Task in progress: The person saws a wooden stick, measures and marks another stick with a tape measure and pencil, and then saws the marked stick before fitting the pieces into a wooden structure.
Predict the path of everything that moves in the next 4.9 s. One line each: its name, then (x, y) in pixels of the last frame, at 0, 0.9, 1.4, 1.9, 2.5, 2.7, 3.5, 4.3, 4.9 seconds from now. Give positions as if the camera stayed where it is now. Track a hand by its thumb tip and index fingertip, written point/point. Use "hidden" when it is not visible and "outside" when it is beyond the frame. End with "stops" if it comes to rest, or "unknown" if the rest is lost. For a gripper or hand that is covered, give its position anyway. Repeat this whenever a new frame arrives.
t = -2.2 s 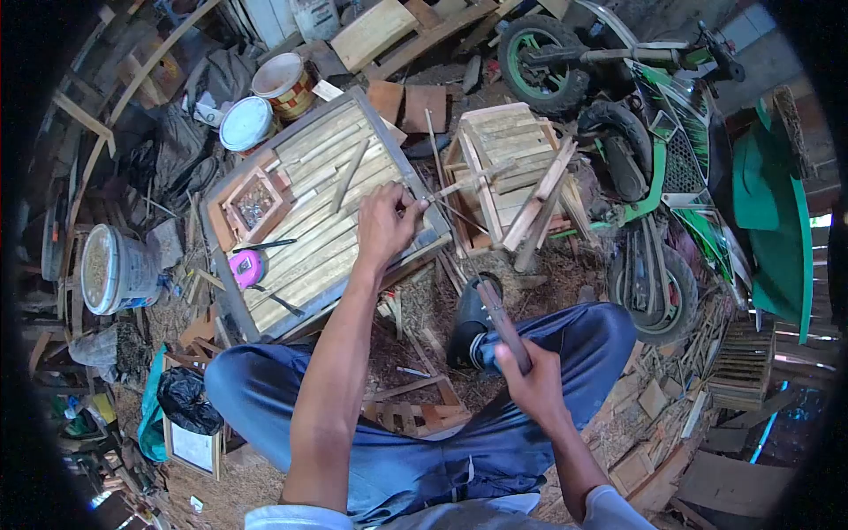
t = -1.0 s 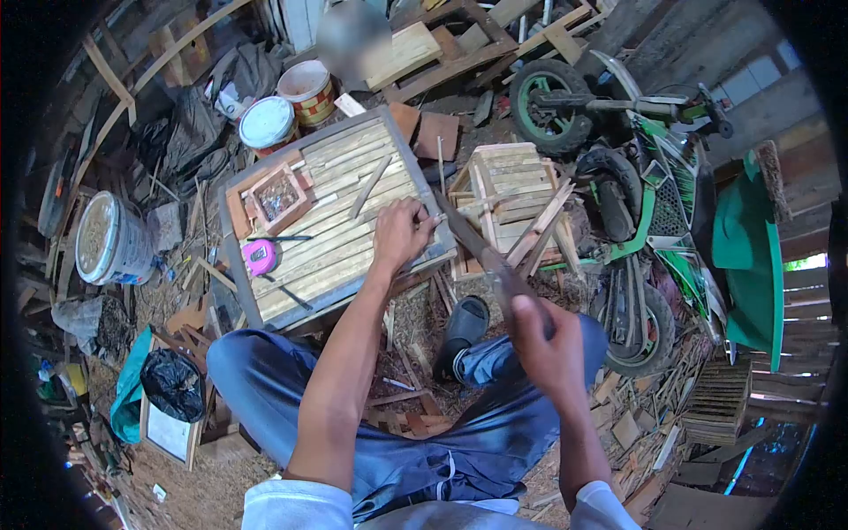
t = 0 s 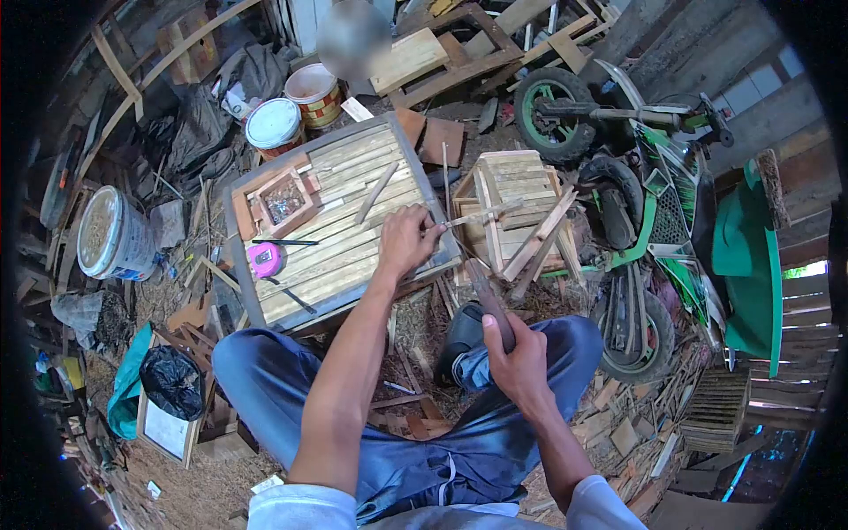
hand saw: (477, 276) (468, 252) (471, 268) (479, 282) (487, 294) (500, 291) (490, 282) (471, 193) (459, 224)
left hand: (444, 230)/(427, 230) (441, 228)/(424, 228) (442, 227)/(426, 228) (442, 225)/(425, 226) (443, 226)/(428, 226) (443, 227)/(427, 226) (429, 193)/(417, 179) (424, 190)/(406, 172) (424, 190)/(406, 172)
right hand: (490, 318)/(496, 333) (480, 293)/(483, 310) (481, 305)/(483, 315) (491, 328)/(489, 331) (499, 349)/(497, 358) (515, 340)/(513, 349) (509, 337)/(512, 358) (480, 221)/(504, 251) (467, 255)/(473, 267)

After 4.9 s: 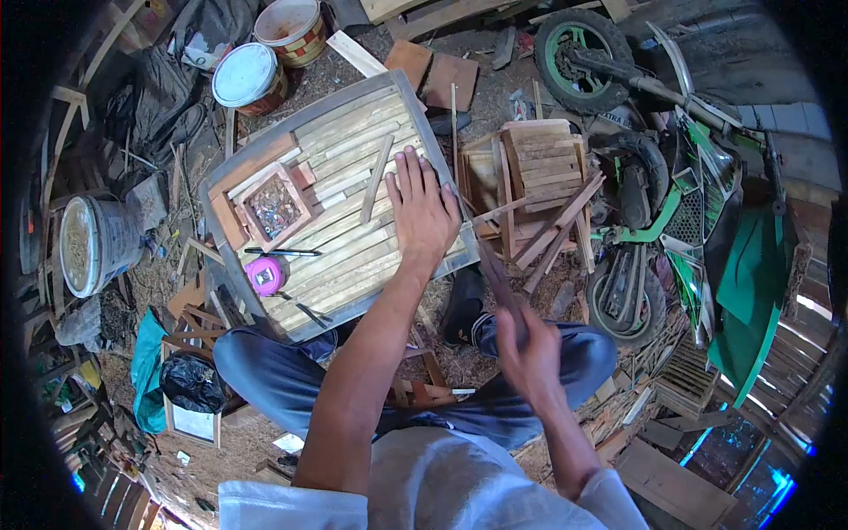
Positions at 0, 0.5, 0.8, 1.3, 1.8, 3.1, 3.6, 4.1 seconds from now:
hand saw: (490, 265) (488, 251) (518, 324) (507, 300) (506, 324) (490, 237) (487, 219) (505, 267)
right hand: (498, 311)/(501, 316) (496, 293)/(495, 304) (529, 377)/(525, 373) (520, 359)/(516, 358) (517, 405)/(525, 410) (493, 286)/(499, 306) (491, 263)/(495, 276) (513, 334)/(515, 342)

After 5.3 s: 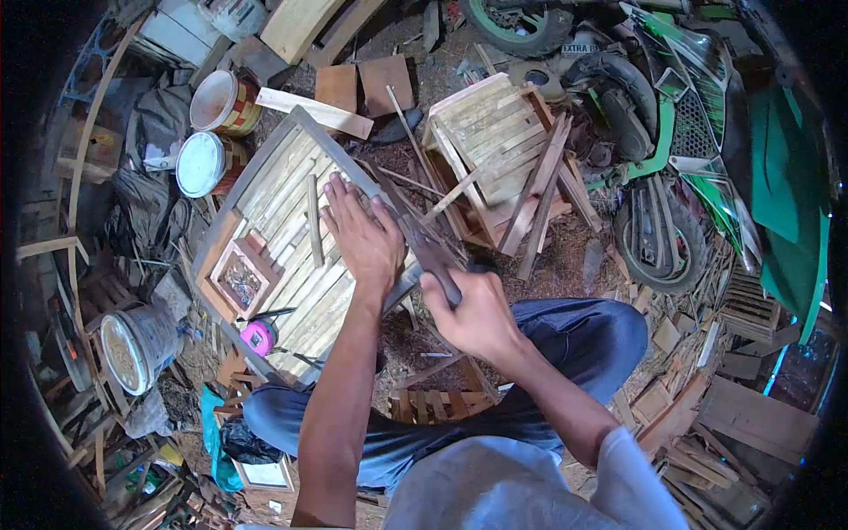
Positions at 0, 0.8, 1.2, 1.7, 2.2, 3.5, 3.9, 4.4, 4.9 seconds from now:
hand saw: (411, 232) (438, 257) (486, 261) (558, 226) (566, 241) (273, 376) stops
long thin wooden stick: (453, 195) (432, 225) (421, 241) (432, 290) (408, 362) (347, 507) (345, 504) (366, 479) (344, 469)
left hand: (377, 201)/(352, 185) (375, 200)/(349, 186) (379, 205)/(355, 188) (412, 273)/(405, 263) (385, 252)/(378, 218) (335, 371)/(324, 345) (343, 365)/(341, 345) (302, 340)/(307, 328) (351, 352)/(341, 340)
right hand: (432, 286)/(448, 300) (463, 321)/(478, 341) (521, 328)/(526, 350) (573, 285)/(560, 293) (580, 306)/(562, 301) (345, 380)/(309, 381) (347, 377)/(349, 371) (374, 375)/(364, 369) (352, 337)/(349, 314)

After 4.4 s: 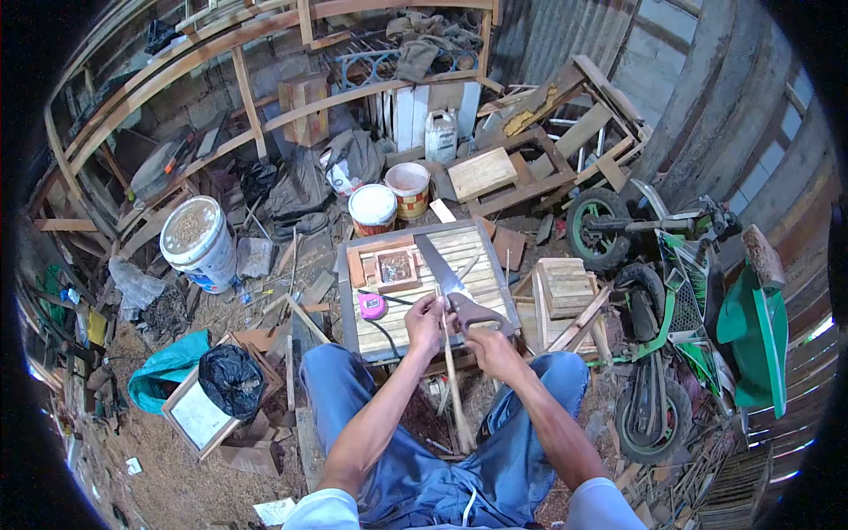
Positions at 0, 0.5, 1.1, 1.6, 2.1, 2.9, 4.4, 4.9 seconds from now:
long thin wooden stick: (450, 371) (468, 328) (474, 312) (412, 323) (413, 321) (397, 323) (397, 323) (438, 319)
pink and blue tape measure: (372, 305) (372, 305) (372, 305) (372, 305) (372, 303) (366, 285) (453, 301) (422, 311)
black pencil: (388, 297) (388, 297) (388, 297) (388, 297) (388, 297) (394, 298) (526, 269) (518, 276)
left hand: (442, 299)/(446, 298) (474, 314)/(470, 307) (434, 330)/(436, 320) (398, 332)/(396, 322) (386, 307)/(355, 297) (358, 278)/(364, 275) (462, 313)/(459, 294) (435, 322)/(428, 307)
right hand: (470, 341)/(466, 336) (481, 306)/(482, 298) (527, 290)/(530, 291) (488, 308)/(490, 305) (485, 311)/(490, 299) (414, 306)/(413, 303) (502, 289)/(512, 293) (501, 306)/(510, 305)

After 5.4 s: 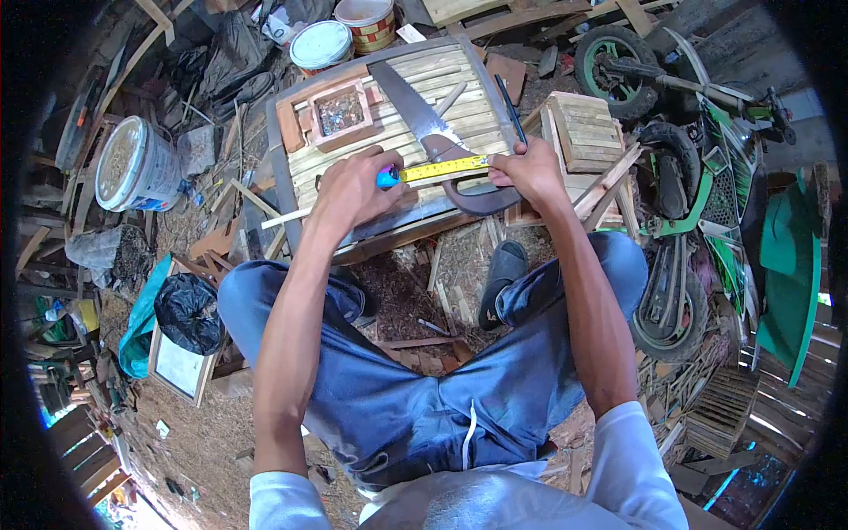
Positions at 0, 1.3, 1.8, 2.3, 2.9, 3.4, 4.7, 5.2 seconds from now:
long thin wooden stick: (404, 187) (368, 200) (329, 213) (309, 221) (318, 216) (307, 219) (298, 219) (291, 224)
pink and blue tape measure: (388, 178) (354, 191) (337, 207) (344, 209) (345, 208) (345, 206) (347, 193) (349, 193)
black pencil: (511, 113) (439, 154) (438, 148) (434, 132) (440, 167) (436, 189) (433, 184) (434, 181)
left hand: (401, 188)/(396, 169) (368, 199)/(358, 183) (348, 213)/(347, 194) (353, 213)/(353, 197) (352, 212)/(351, 195) (354, 212)/(351, 194) (358, 201)/(349, 189) (360, 201)/(350, 189)
right hand: (490, 158)/(507, 152) (472, 172)/(474, 160) (463, 174)/(473, 163) (429, 162)/(436, 154) (392, 196)/(388, 185) (390, 202)/(387, 194) stops

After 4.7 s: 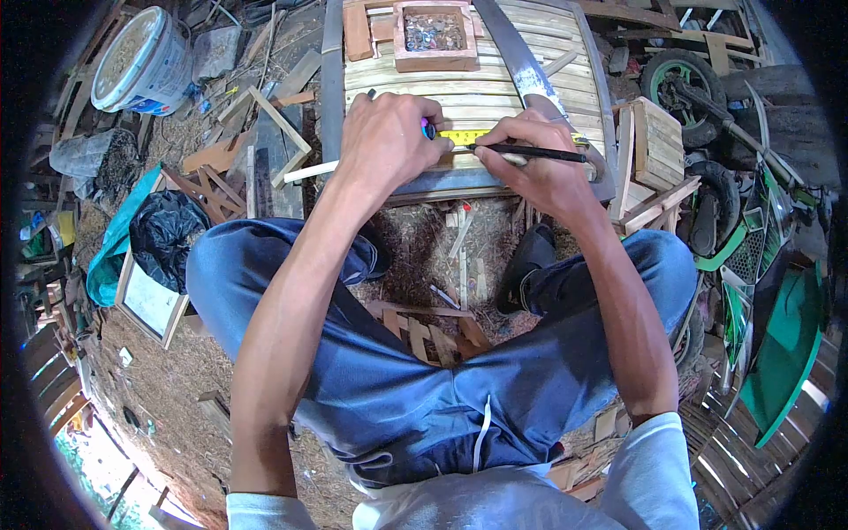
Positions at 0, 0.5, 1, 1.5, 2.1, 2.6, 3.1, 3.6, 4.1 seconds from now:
hand saw: (533, 82) (533, 82) (533, 82) (533, 82) (533, 82) (533, 82) (532, 72) (565, 91) (712, 200)
long thin wooden stick: (453, 150) (453, 158) (450, 144) (561, 155) (561, 155) (561, 155) (573, 150) (663, 181) (731, 278)
pink and blue tape measure: (428, 129) (429, 129) (431, 129) (437, 121) (453, 81) (367, 85) stops
black pencil: (530, 151) (528, 147) (570, 129) (595, 153) (492, 104) (408, 85) (400, 83) stops
left hand: (440, 143)/(429, 124) (442, 143)/(431, 125) (443, 146)/(431, 127) (465, 146)/(453, 116) (480, 97)/(449, 63) (366, 75)/(344, 74) (450, 128)/(450, 106) (469, 134)/(473, 122) (593, 166)/(596, 151)
right hand: (487, 156)/(491, 148) (487, 153)/(491, 145) (514, 124)/(514, 113) (590, 147)/(588, 127) (540, 90)/(522, 54) (423, 122)/(440, 105) (535, 134)/(558, 134) (581, 178)/(595, 166) (715, 257)/(693, 263)

